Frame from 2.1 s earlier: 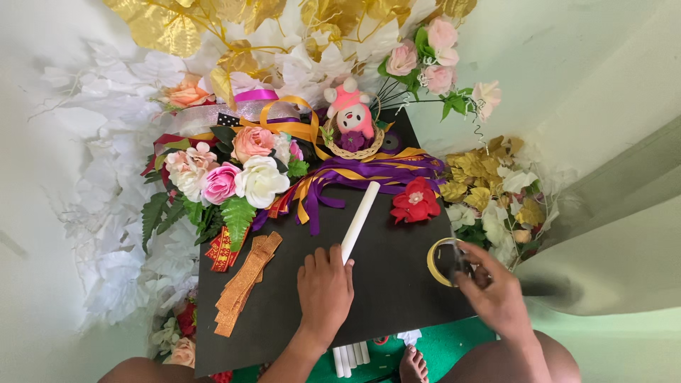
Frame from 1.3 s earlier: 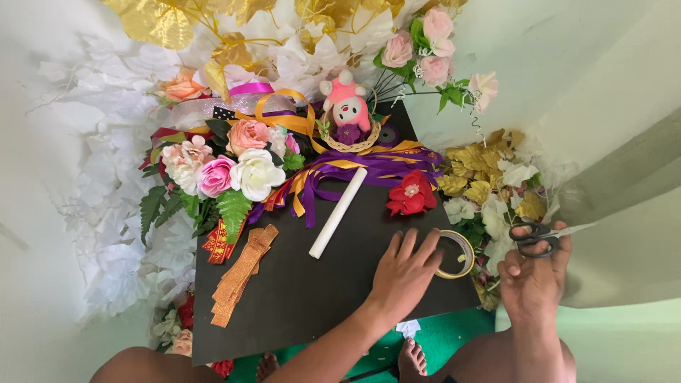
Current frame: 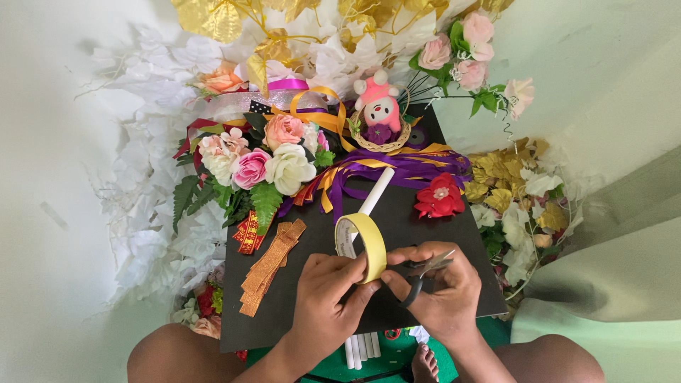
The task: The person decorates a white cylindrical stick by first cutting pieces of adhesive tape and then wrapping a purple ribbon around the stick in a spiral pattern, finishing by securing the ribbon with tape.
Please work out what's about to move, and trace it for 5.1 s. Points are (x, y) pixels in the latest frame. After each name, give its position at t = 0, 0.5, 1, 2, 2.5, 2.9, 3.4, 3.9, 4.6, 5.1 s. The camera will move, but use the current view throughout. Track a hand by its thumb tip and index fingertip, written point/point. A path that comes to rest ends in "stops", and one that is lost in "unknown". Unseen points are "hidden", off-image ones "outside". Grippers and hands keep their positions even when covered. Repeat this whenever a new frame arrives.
black-handled scissors: (422, 270) (417, 253) (416, 244) (419, 245) (439, 247) (434, 257) (428, 249) (418, 255) (422, 251) (431, 242)
yellow tape roll: (360, 248) (347, 247) (351, 248) (359, 247) (374, 285) (367, 297) (378, 298) (376, 292) (380, 308) (377, 305)
left hand: (376, 280)/(373, 256) (368, 264)/(373, 258) (370, 264)/(378, 258) (370, 267)/(383, 257) (337, 272)/(364, 261) (348, 257)/(360, 260) (361, 269)/(381, 264) (395, 316)/(381, 251) (396, 334)/(399, 279) (385, 328)/(391, 259)
right hand: (387, 275)/(414, 259) (384, 262)/(406, 250) (386, 260)/(402, 244) (398, 262)/(408, 243) (408, 263)/(412, 242) (395, 264)/(419, 253) (393, 266)/(413, 250) (392, 261)/(408, 252) (396, 258)/(412, 247) (401, 256)/(402, 229)

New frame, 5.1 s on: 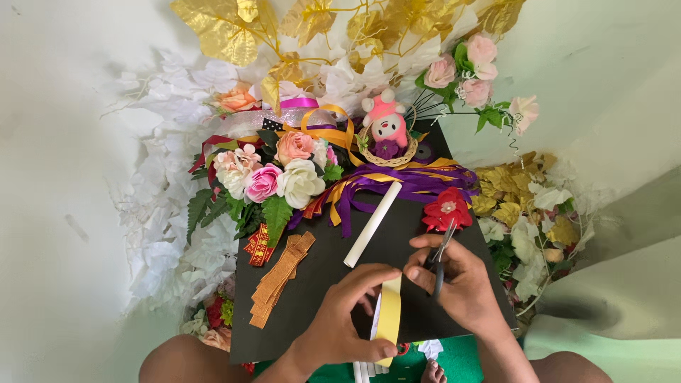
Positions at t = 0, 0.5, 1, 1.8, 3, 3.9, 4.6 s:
black-handled scissors: (439, 256) (436, 260) (443, 259) (437, 299) (427, 327) (427, 306) (421, 273)
yellow tape roll: (386, 319) (388, 317) (390, 318) (384, 324) (383, 348) (422, 280) (459, 282)
small pale yellow tape piece: hidden hidden hidden hidden hidden (370, 258) (373, 285)
left hand: (395, 342)/(400, 273) (406, 354)/(402, 269) (403, 354)/(406, 283) (392, 371)/(398, 276) outside/(408, 301) (380, 299)/(377, 250) (372, 286)/(376, 262)
right hand: (410, 270)/(411, 244) (401, 282)/(413, 261) (404, 271)/(421, 258) (419, 328)/(427, 300) (424, 371)/(411, 329) (420, 307)/(419, 287) (387, 286)/(397, 267)

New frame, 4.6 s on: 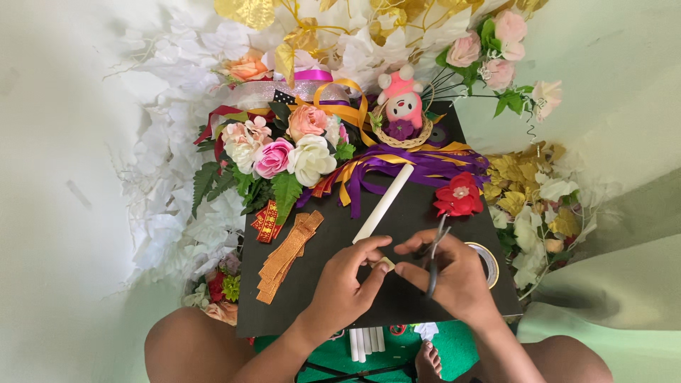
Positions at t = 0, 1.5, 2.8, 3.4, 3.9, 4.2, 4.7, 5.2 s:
black-handled scissors: (434, 255) (397, 287) (396, 286) (393, 301) (438, 260) (423, 262) (355, 314) (377, 280)
small pale yellow tape piece: (385, 265) (381, 259) (371, 253) (376, 250) (362, 239) (371, 247) (342, 234) (351, 243)
narrow pale yellow tape strip: hidden hidden (385, 255) (377, 283) (374, 260) (382, 266) (374, 296) (367, 326)
left hand: (385, 265)/(391, 242) (382, 260)/(385, 260) (377, 257)/(379, 257) (374, 276)/(384, 251) (368, 252)/(366, 237) (374, 260)/(376, 245) (341, 233)/(345, 231) (347, 243)/(349, 235)
right hand: (398, 267)/(409, 248) (371, 303)/(376, 289) (370, 302)/(373, 283) (376, 324)/(397, 309) (397, 271)/(412, 254) (387, 271)/(398, 255) (376, 315)/(357, 310) (368, 306)/(373, 276)

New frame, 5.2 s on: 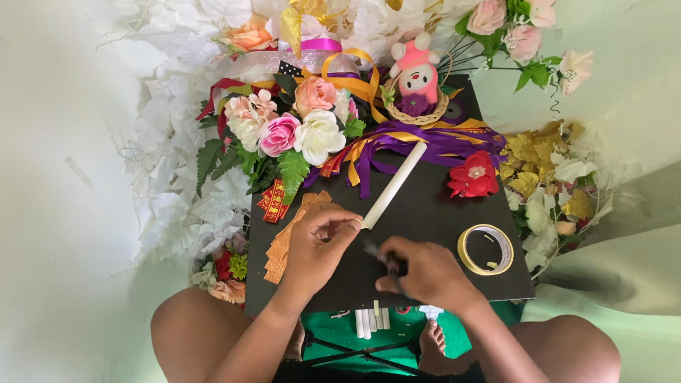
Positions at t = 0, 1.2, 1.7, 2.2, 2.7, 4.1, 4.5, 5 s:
black-handled scissors: (387, 263) (428, 245) (418, 268) (399, 287) (399, 284) (398, 281) (393, 286) (422, 259)
small pale yellow tape piece: (363, 224) (389, 251) (386, 252) (390, 253) (389, 251) (382, 241) (387, 252) (371, 235)
left hand: (358, 224)/(361, 216) (392, 256)/(390, 244) (389, 252)/(387, 239) (388, 252)/(387, 247) (388, 253)/(388, 247) (376, 258)/(390, 231) (368, 266)/(399, 248) (370, 249)/(379, 225)
right hand: (377, 289)/(383, 258) (393, 254)/(408, 235) (384, 280)/(393, 251) (370, 299)/(379, 286) (371, 295)/(378, 283) (380, 304)/(393, 272) (381, 304)/(402, 290) (395, 268)/(402, 245)

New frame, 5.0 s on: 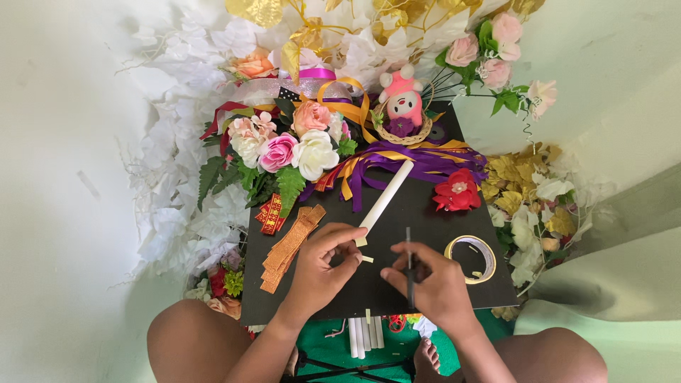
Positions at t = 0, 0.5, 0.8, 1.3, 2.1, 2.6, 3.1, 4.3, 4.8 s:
black-handled scissors: (410, 266) (423, 264) (429, 267) (424, 260) (370, 305) (378, 283) (416, 255) (387, 289) (384, 285)
small pale yellow tape piece: (361, 242) (374, 250) (371, 249) (369, 248) (354, 236) (355, 238) (373, 255) stops
narrow pale yellow tape strip: (367, 259) (382, 269) (385, 268) (382, 266) (379, 297) (377, 315) stops
left hand: (360, 255)/(368, 232) (378, 266)/(382, 242) (377, 264)/(379, 240) (377, 264)/(376, 239) (357, 246)/(358, 229) (355, 242)/(360, 233) (375, 261)/(364, 232) (369, 250)/(370, 249) (370, 253)/(373, 252)
right hand: (385, 274)/(391, 254) (389, 269)/(399, 248) (393, 270)/(402, 250) (390, 269)/(400, 253) (389, 304)/(370, 302) (381, 307)/(379, 284) (378, 267)/(393, 242) (362, 299)/(365, 286) (358, 295)/(363, 281)

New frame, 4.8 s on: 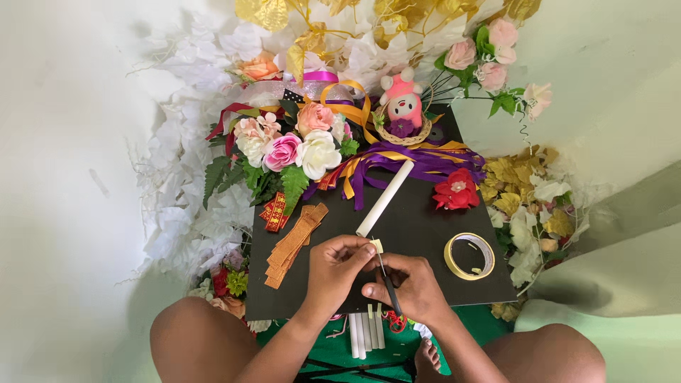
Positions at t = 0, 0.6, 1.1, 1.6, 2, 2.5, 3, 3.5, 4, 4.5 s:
black-handled scissors: (386, 279) (385, 276) (389, 277) (385, 290) (389, 288) (387, 286) (419, 258) (399, 290) (377, 296) (414, 265)
small pale yellow tape piece: (377, 247) (374, 244) (360, 237) (373, 238) (371, 229) (376, 233) (369, 231) (367, 238) (361, 239) (384, 264)
narrow pale yellow tape strip: hidden hidden (379, 245) (368, 272) (372, 268) (373, 268) (379, 254) (382, 273) (384, 292) (386, 312)
left hand: (373, 247)/(375, 246) (373, 248)/(374, 246) (359, 237)/(359, 236) (369, 261)/(373, 240) (368, 258)/(370, 230) (373, 259)/(376, 235) (372, 251)/(368, 231) (366, 245)/(366, 239) (362, 243)/(362, 241) (386, 267)/(388, 265)
right hand: (361, 288)/(366, 275) (360, 288)/(362, 271) (365, 289)/(370, 265) (368, 313)/(379, 291) (368, 313)/(381, 286) (368, 315)/(378, 280) (384, 263)/(400, 244) (404, 297)/(397, 297) (399, 295)/(379, 292) (386, 265)/(398, 256)

